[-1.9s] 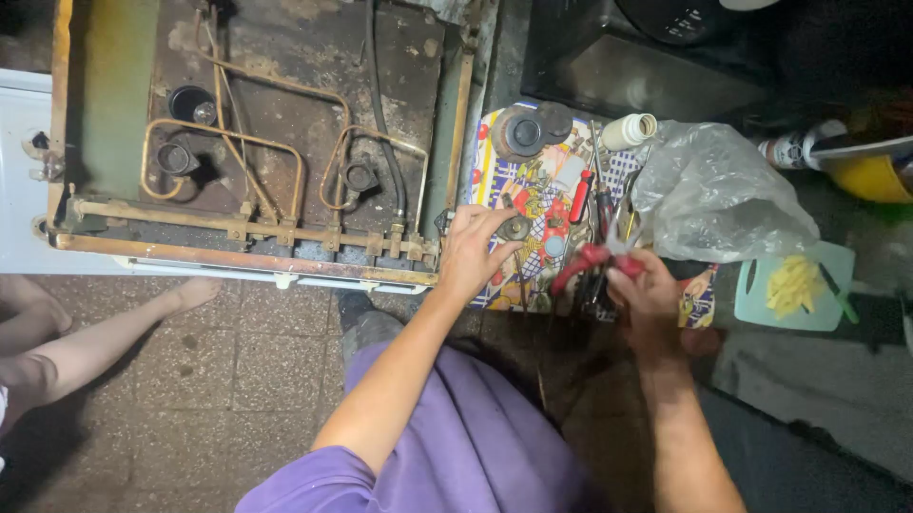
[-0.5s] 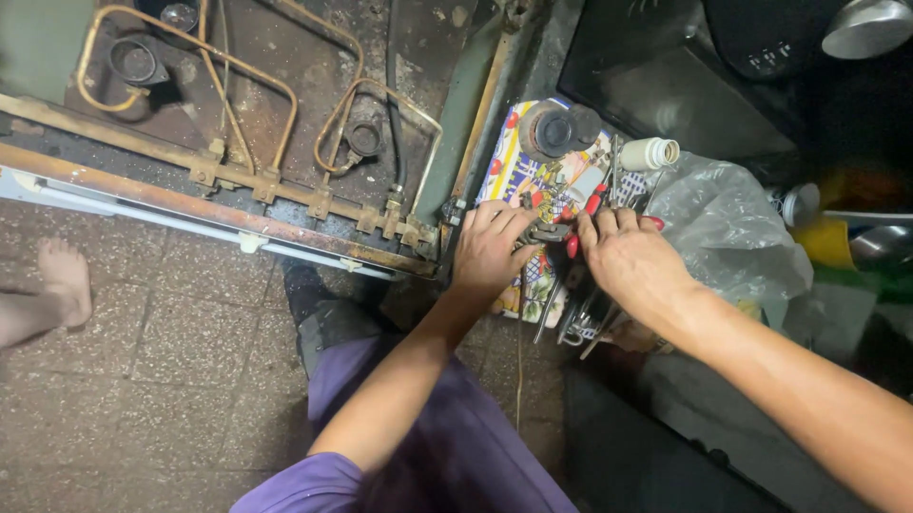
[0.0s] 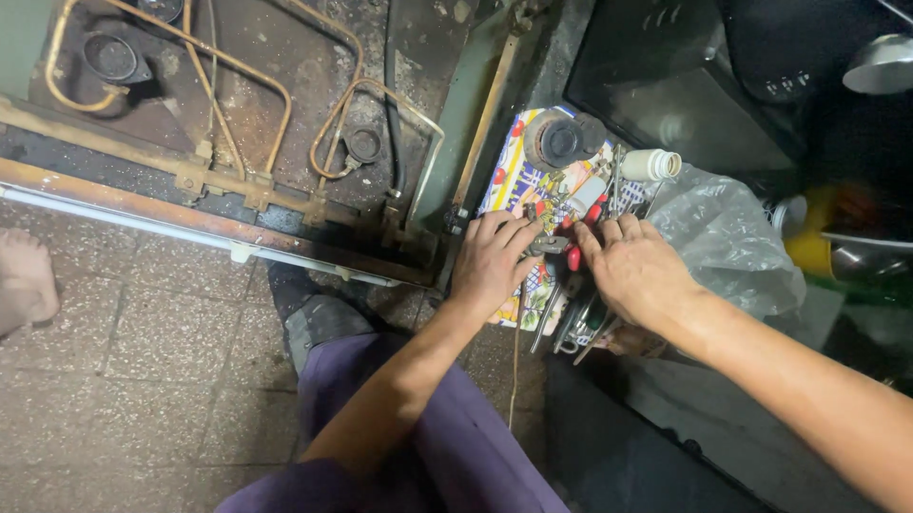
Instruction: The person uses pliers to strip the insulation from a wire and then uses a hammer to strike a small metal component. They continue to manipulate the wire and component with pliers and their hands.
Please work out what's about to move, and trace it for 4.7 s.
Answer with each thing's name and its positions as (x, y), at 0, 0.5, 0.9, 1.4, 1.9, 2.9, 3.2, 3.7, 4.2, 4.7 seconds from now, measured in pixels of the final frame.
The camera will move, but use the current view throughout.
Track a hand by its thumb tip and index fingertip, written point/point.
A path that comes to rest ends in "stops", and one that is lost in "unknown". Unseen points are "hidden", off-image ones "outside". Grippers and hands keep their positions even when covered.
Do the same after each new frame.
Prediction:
red-handled pliers: (578, 247) (580, 244) (581, 243) (579, 243) (573, 256) (572, 254) (577, 257) (589, 249) (593, 239) (603, 257)
metal burner base with copper tube: (534, 242) (536, 239) (537, 240) (539, 239) (537, 243) (540, 238) (542, 242) (538, 242) (525, 247) (587, 284)
left hand: (539, 257)/(542, 225) (537, 258)/(541, 226) (539, 257)/(542, 224) (539, 255)/(541, 224) (541, 255)/(541, 224) (539, 252)/(542, 221) (542, 255)/(543, 222) (542, 258)/(542, 224) (533, 270)/(531, 230) (592, 313)/(586, 263)
right hand: (595, 262)/(582, 228) (603, 265)/(582, 232) (608, 256)/(585, 226) (588, 266)/(576, 229) (570, 273)/(569, 234) (554, 265)/(564, 259) (568, 276)/(575, 243) (595, 272)/(574, 230) (584, 245)/(587, 237) (601, 268)/(588, 264)

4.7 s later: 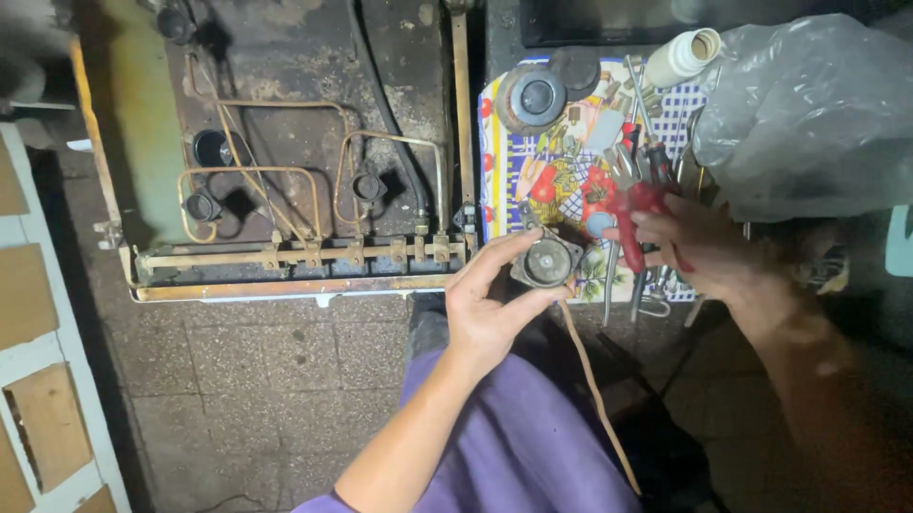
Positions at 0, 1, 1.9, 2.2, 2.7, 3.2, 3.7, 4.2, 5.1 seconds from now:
red-handled pliers: (639, 202) (655, 270) (630, 289) (588, 273) (573, 256) (569, 259) (569, 259) hidden hidden
metal burner base with copper tube: (546, 262) (592, 299) (597, 342) (530, 274) (520, 243) stops
left hand: (565, 292)/(536, 240) (604, 342)/(573, 277) (605, 375)/(585, 332) (547, 294)/(518, 257) (535, 260)/(510, 227) (537, 257)/(512, 224) (538, 256)/(512, 224) (535, 258)/(517, 225) (538, 256)/(519, 228)
right hand: (630, 219)/(614, 218) (657, 291)/(635, 266) (621, 318)/(605, 281) (592, 295)/(592, 254) (567, 248)/(573, 220) (563, 191)/(563, 182) (545, 240)/(542, 228) (531, 241)/(543, 244) (522, 250)/(536, 246)

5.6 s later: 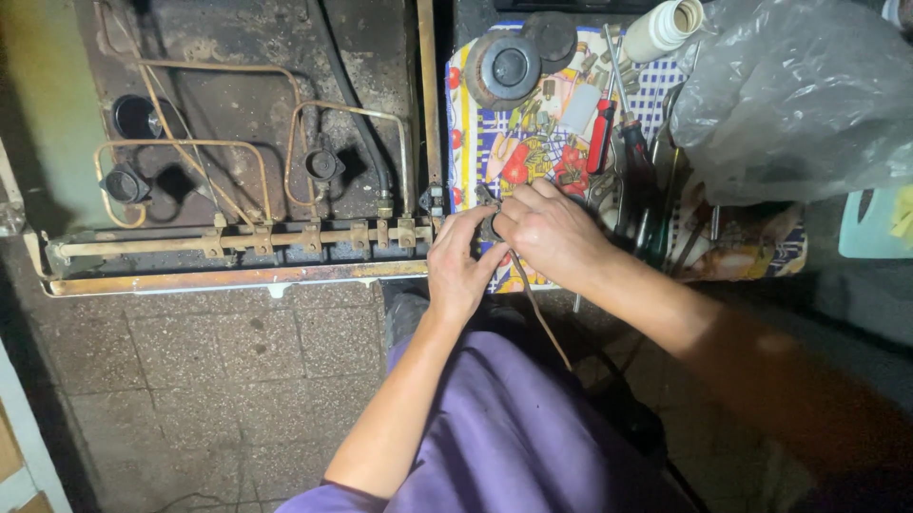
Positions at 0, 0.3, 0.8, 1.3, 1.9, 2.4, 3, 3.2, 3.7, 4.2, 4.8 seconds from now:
red-handled pliers: hidden hidden hidden hidden (548, 237) (568, 235) (551, 221) (549, 220) (549, 221) (548, 220) (544, 227)
metal burner base with copper tube: (491, 225) (491, 225) (490, 227) (492, 226) (504, 225) (513, 222) stops
right hand: (490, 249)/(509, 226) (492, 231)/(506, 227) (499, 227)/(502, 225) (510, 231)/(517, 232) (549, 264)/(555, 207) (588, 254)/(560, 228) (565, 211)/(537, 202) (558, 203)/(534, 201) (568, 234)/(523, 202) (563, 234)/(539, 213) (567, 232)/(546, 212)

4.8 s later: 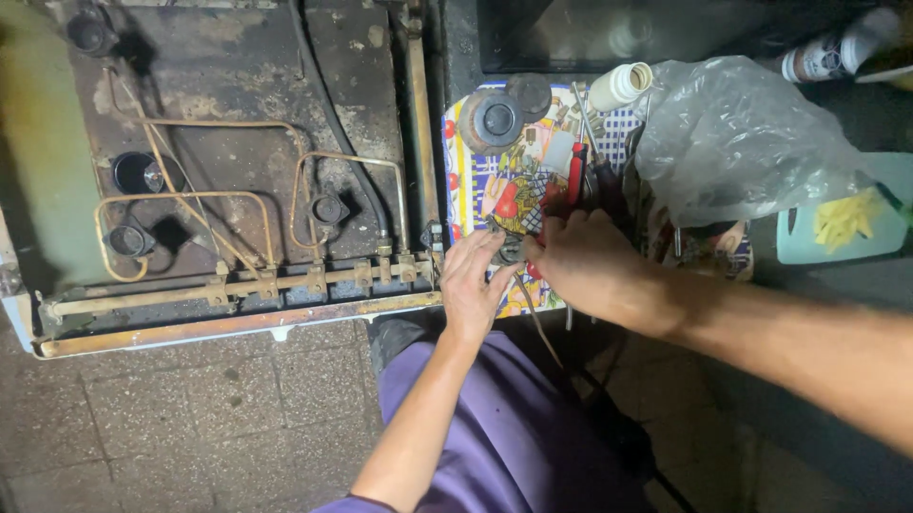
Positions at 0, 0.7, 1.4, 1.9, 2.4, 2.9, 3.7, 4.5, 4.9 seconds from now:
right hand: (560, 255)/(539, 239) (560, 287)/(545, 257) (535, 268)/(530, 251) (525, 280)/(538, 255) (522, 270)/(532, 256) (569, 271)/(562, 250) (551, 261)/(526, 237) stops

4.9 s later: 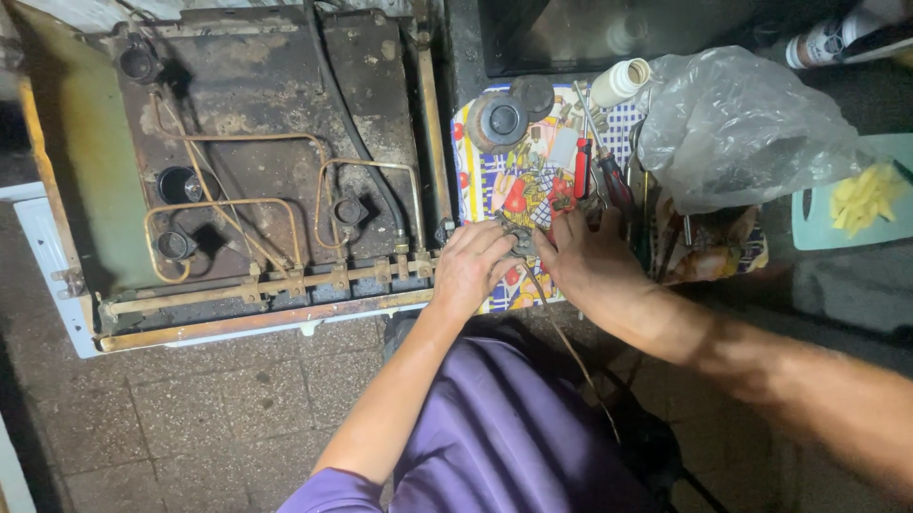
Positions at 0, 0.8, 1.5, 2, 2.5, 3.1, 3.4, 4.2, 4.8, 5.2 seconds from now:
red-handled pliers: (553, 234) (552, 240) (545, 241) (545, 242) (544, 244) (543, 247) (543, 248) (545, 250) (542, 251) (553, 252)
right hand: (564, 248)/(533, 226) (562, 247)/(540, 232) (555, 243)/(530, 223) (560, 255)/(539, 230) (556, 252)/(535, 227) (547, 262)/(542, 235) (550, 257)/(538, 233) (552, 249)/(544, 233) (540, 271)/(551, 261) (546, 263)/(561, 267)

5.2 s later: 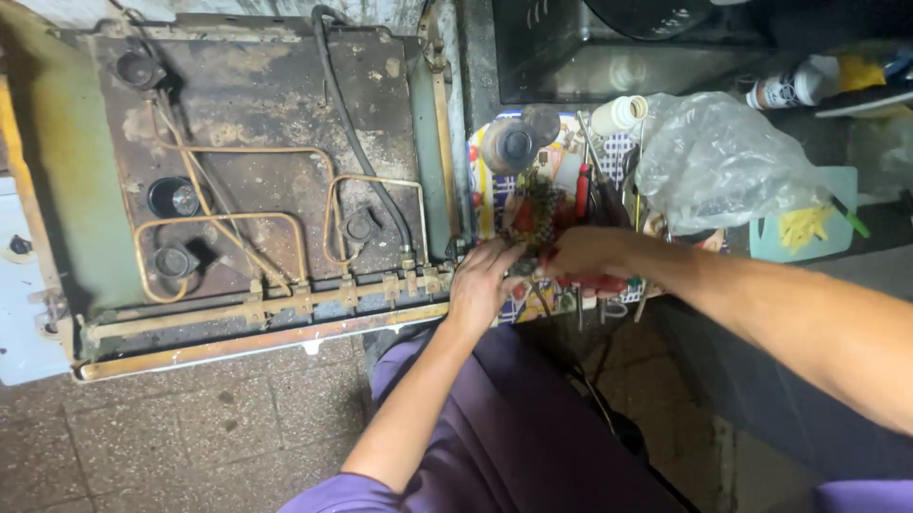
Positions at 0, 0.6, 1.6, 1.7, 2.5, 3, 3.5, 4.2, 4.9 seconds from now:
red-handled pliers: (556, 268) (596, 275) (596, 307) (597, 308) (600, 317) (588, 329) (557, 275) (573, 249) (573, 249)
metal burner base with copper tube: (521, 262) (530, 258) (526, 262) (528, 262) (560, 262) hidden hidden (553, 265) (566, 269)
screwdriver with black and red handle: (602, 182) (602, 182) (602, 182) (602, 182) (602, 182) (602, 182) (602, 182) (602, 182) (538, 307)
left hand: (523, 280)/(522, 249) (526, 276)/(527, 242) (523, 279)/(519, 263) (524, 279)/(519, 262) (545, 269)/(539, 253) (544, 224)/(551, 211) (545, 221)/(548, 204) (540, 260)/(532, 257) (587, 305)/(590, 293)
right hand: (550, 278)/(564, 282) (591, 289)/(580, 284) (591, 321)/(585, 295) (590, 320)/(585, 293) (593, 330)/(589, 304) (577, 343)/(578, 314) (544, 292)/(558, 255) (587, 255)/(603, 231) (559, 350)/(563, 314)

